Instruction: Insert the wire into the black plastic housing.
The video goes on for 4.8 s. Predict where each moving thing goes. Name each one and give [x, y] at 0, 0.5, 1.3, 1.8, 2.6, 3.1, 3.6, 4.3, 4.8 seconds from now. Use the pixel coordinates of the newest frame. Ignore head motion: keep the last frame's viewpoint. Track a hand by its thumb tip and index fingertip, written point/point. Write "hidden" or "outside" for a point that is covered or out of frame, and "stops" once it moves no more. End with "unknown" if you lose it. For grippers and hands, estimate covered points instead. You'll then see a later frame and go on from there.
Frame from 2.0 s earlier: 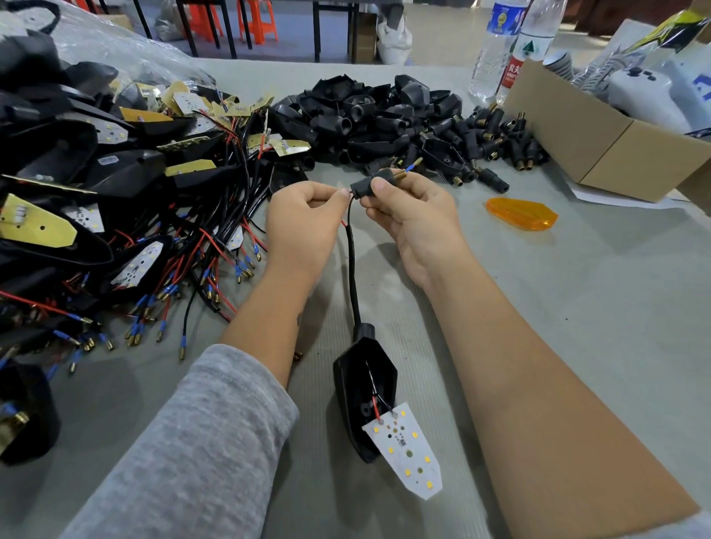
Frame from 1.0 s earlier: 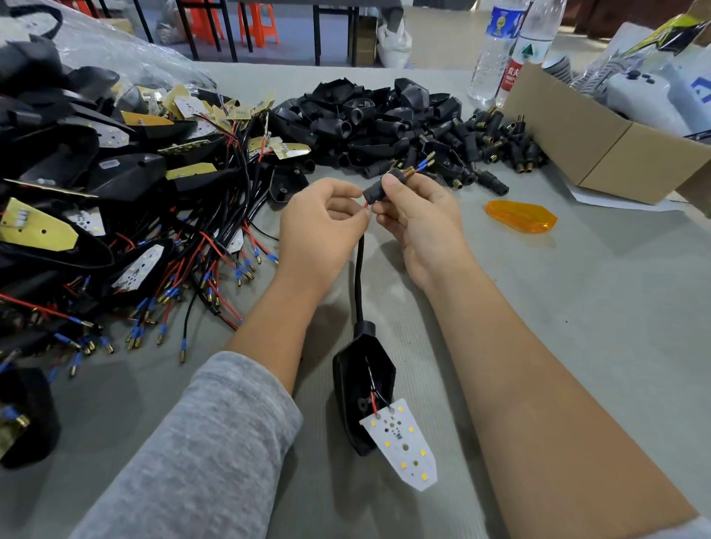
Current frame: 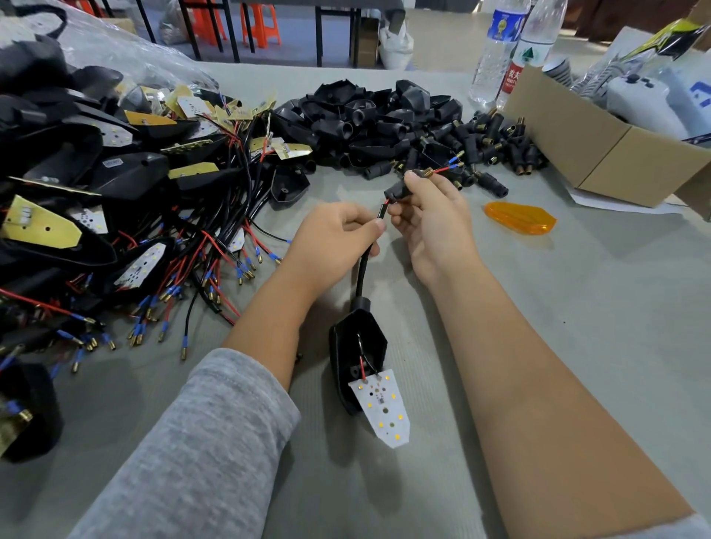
black plastic lamp housing: [358, 350] [330, 339] [332, 310] [332, 306] [339, 295] [340, 272] [344, 262] [349, 234] [343, 218]
white LED board with cable: [381, 407] [345, 394] [339, 362] [339, 357] [346, 344] [346, 316] [345, 304] [345, 246] [341, 221]
black rubber stalk with brass bolt: [400, 190] [387, 202] [405, 194] [392, 199] [387, 198] [400, 187] [383, 196] [430, 183] [404, 182]
left hand: [379, 220]/[383, 230] [378, 217]/[384, 228] [373, 224]/[381, 240] [374, 219]/[385, 231] [369, 222]/[379, 245] [369, 217]/[384, 240] [370, 202]/[387, 228] [362, 240]/[367, 208] [353, 211]/[360, 182]
right hand: [404, 178]/[406, 183] [386, 186]/[388, 193] [416, 169]/[414, 184] [397, 175]/[399, 192] [390, 179]/[389, 180] [408, 168]/[411, 171] [388, 177]/[389, 182] [445, 171]/[444, 176] [417, 168]/[417, 176]

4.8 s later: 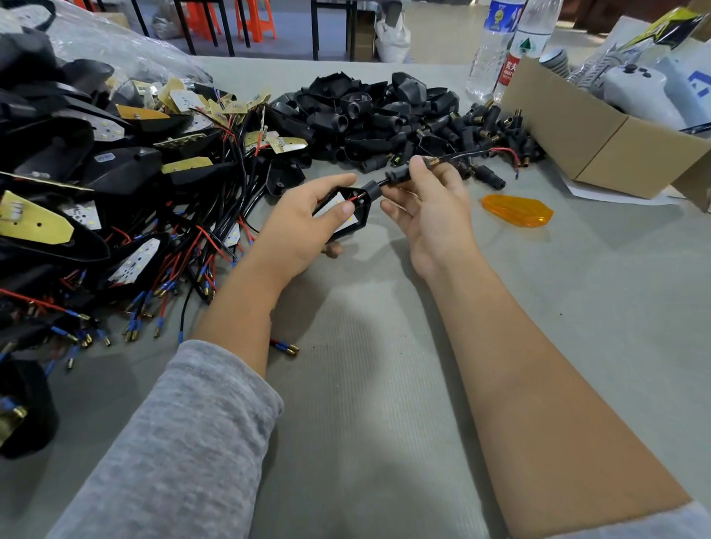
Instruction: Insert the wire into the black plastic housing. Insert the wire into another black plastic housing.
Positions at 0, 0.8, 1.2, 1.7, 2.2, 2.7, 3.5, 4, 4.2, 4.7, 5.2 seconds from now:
black plastic lamp housing: [339, 211] [330, 205] [326, 203] [312, 180] [307, 172] [293, 171] [271, 168] [253, 110] [186, 57] outside outside
white LED board with cable: [337, 214] [328, 209] [322, 208] [310, 186] [307, 178] [289, 173] [264, 168] [246, 105] [167, 38] outside outside
black rubber stalk with brass bolt: [400, 174] [395, 180] [389, 185] [384, 178] [379, 174] [368, 177] [344, 189] [292, 197] [201, 159] hidden hidden
left hand: [349, 204]/[356, 175] [341, 199]/[346, 180] [338, 201]/[338, 185] [304, 164]/[309, 174] [292, 157]/[306, 166] [296, 173]/[297, 163] [268, 161]/[274, 163] [245, 99]/[252, 110] [178, 56]/[181, 67] outside [17, 69]/[45, 58]
right hand: [412, 160]/[413, 169] [438, 167]/[427, 176] [433, 168]/[431, 176] [432, 172]/[431, 171] [425, 173]/[423, 176] [428, 172]/[417, 180] [373, 199]/[373, 218] [300, 237]/[313, 250] [203, 211]/[235, 227] outside [123, 142]/[78, 135]

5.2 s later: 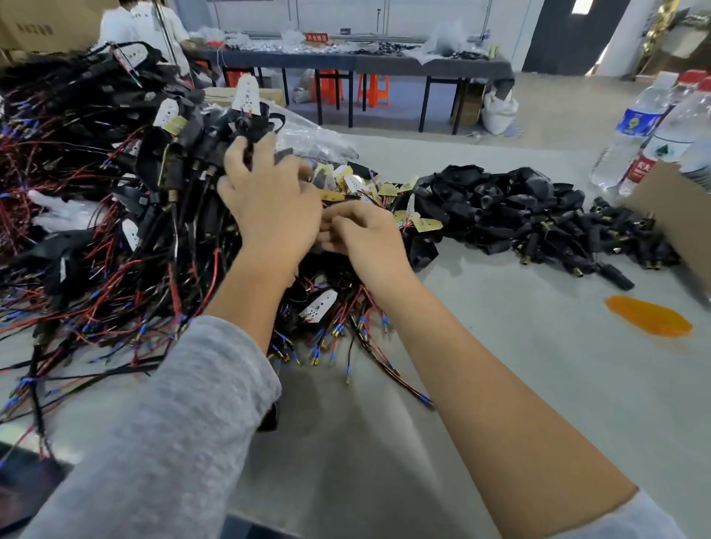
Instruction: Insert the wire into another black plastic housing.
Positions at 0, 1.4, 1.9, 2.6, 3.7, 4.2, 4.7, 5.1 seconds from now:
yellow-backed white LED board with cable: hidden hidden hidden hidden [631, 264] [622, 250] [599, 250] [598, 256]
left hand: [298, 182]/[307, 171] [404, 276]/[407, 252] [421, 246]/[418, 243] [487, 285]/[494, 286] [492, 269]/[499, 253] [504, 277]/[524, 263] [515, 290]/[519, 290] [513, 278]/[510, 277]
right hand: [341, 227]/[319, 222] [459, 290]/[446, 297] [464, 286]/[451, 290] [560, 259]/[544, 263] [581, 261]/[555, 269] [576, 258]/[551, 272] [562, 258]/[541, 274] [550, 256]/[522, 262]

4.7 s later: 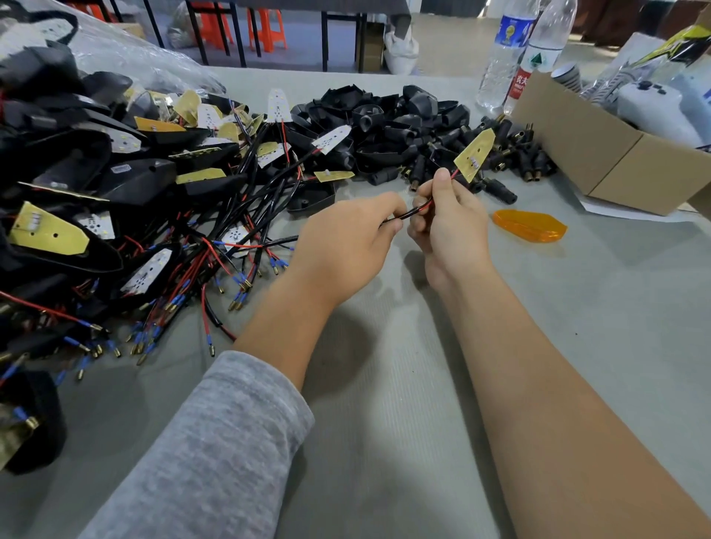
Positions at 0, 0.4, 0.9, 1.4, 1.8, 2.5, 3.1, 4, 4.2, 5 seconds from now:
yellow-backed white LED board with cable: [474, 154] [473, 163] [464, 165] [528, 196] [528, 203] [509, 164] [350, 18] [282, 95] [288, 97] [372, 108]
black plastic lamp housing: hidden hidden hidden hidden hidden hidden hidden hidden [414, 145] [365, 228]
amber plastic lens: [529, 226] [529, 226] [529, 226] [529, 226] [529, 226] [529, 226] [529, 226] [547, 215] [549, 216] [593, 241]
left hand: [393, 216]/[400, 216] [389, 202]/[389, 203] [391, 192]/[401, 189] [358, 207]/[363, 215] [367, 206]/[361, 224] [378, 216]/[385, 221] [290, 173]/[311, 185] [296, 170]/[316, 184] [298, 162]/[321, 180] [367, 188]/[385, 183]
right hand: [441, 173]/[419, 194] [428, 171]/[399, 182] [402, 177]/[376, 187] [465, 177]/[450, 180] [458, 179]/[452, 171] [388, 193]/[381, 198] [365, 169]/[348, 171] [373, 156]/[368, 163] [406, 147]/[392, 123] [364, 198]/[370, 204]

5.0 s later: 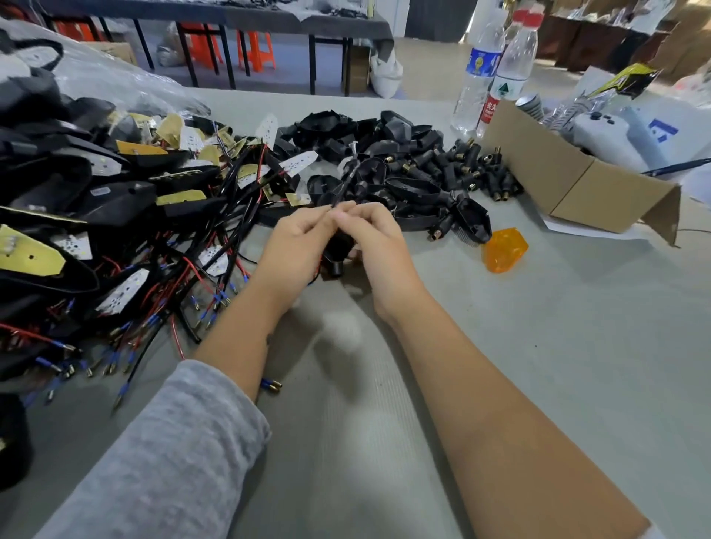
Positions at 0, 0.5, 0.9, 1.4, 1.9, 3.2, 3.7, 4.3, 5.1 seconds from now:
yellow-backed white LED board with cable: [341, 137] [392, 145] [523, 256] [555, 269] [526, 257] [515, 257] [503, 256] [486, 254] [476, 244]
black plastic lamp housing: [338, 247] [343, 256] [329, 254] [319, 226] [312, 201] [361, 197] [338, 210] [353, 221] [350, 210]
left hand: [338, 209]/[357, 205] [354, 224]/[373, 220] [338, 230]/[358, 214] [349, 247]/[325, 177] [335, 235]/[305, 188] [326, 213]/[304, 187] [283, 186]/[301, 189] [320, 223]/[329, 201] [311, 191]/[325, 184]
right hand: [336, 219]/[342, 224] [358, 205]/[360, 196] [381, 206]/[385, 203] [387, 211]/[383, 209] [365, 215]/[357, 210] [342, 218]/[338, 216] [353, 214]/[350, 210] [368, 207]/[366, 212] [371, 200]/[369, 215]

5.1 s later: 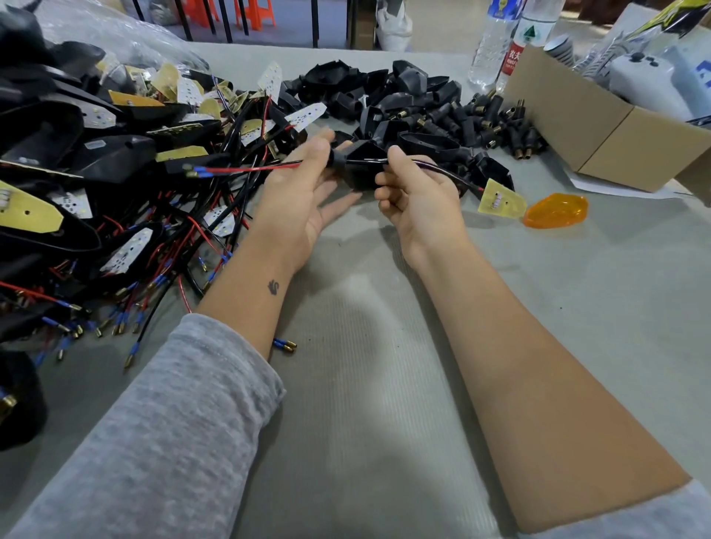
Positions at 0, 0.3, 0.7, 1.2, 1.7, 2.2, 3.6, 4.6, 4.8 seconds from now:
yellow-backed white LED board with cable: [502, 200] [494, 200] [487, 179] [429, 155] [417, 167] [378, 183] [369, 249] [391, 279] [379, 283]
black plastic lamp housing: [364, 165] [370, 169] [373, 166] [352, 149] [350, 161] [353, 166] [371, 248] [392, 279] [381, 278]
left hand: [322, 143]/[337, 136] [336, 155]/[357, 150] [325, 151]/[348, 147] [286, 143]/[324, 141] [298, 146]/[314, 148] [304, 145]/[328, 149] [376, 183]/[389, 212] [397, 210]/[382, 211] [391, 198]/[365, 166]
right hand: [388, 153]/[385, 169] [380, 157]/[376, 174] [405, 158]/[405, 159] [371, 177]/[380, 167] [394, 159]/[392, 155] [383, 177]/[381, 174] [397, 158]/[375, 172] [391, 165]/[377, 182] [382, 169]/[374, 193]

